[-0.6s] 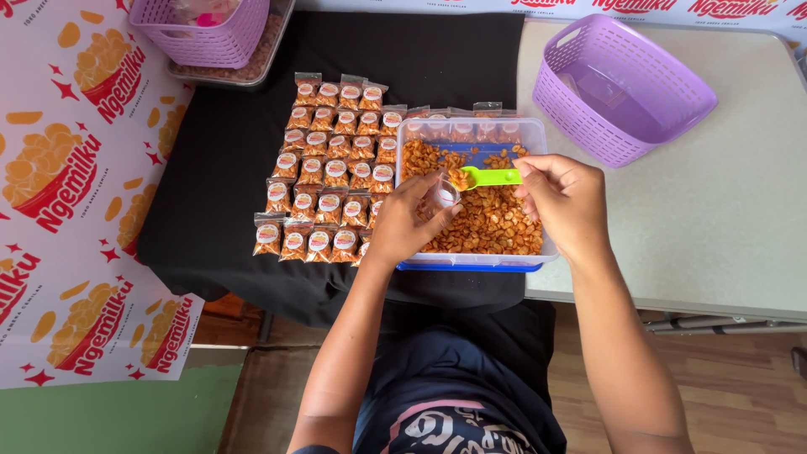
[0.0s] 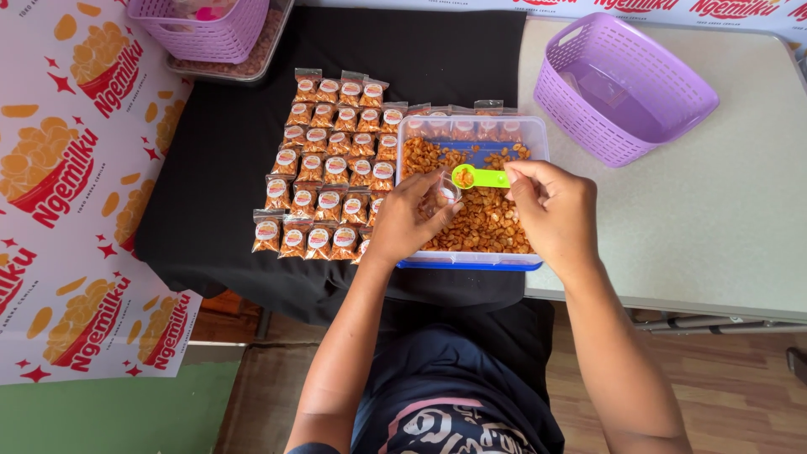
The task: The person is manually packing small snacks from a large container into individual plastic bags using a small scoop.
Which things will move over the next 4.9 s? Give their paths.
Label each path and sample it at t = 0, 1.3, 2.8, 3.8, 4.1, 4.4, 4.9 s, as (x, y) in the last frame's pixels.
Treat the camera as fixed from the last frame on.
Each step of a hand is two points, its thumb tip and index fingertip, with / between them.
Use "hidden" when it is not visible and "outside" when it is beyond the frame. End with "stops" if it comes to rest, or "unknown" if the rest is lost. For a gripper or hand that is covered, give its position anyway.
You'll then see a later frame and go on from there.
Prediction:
green plastic measuring scoop: (483, 178) (453, 198) (457, 198) (450, 201) (465, 191) (499, 178) (487, 194)
right hand: (515, 174)/(506, 168) (480, 201)/(461, 198) (484, 198)/(464, 191) (478, 197)/(457, 193) (497, 189)/(479, 186) (531, 174)/(520, 170) (508, 188)/(498, 186)

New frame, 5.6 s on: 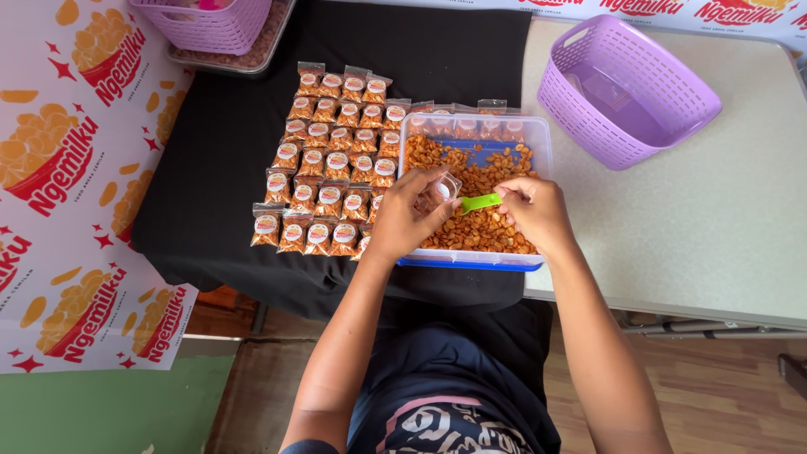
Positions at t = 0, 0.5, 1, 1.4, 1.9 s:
right hand: (501, 193)/(498, 188) (497, 196)/(493, 192) (497, 195)/(494, 191) (488, 202)/(483, 196) (496, 196)/(492, 191)

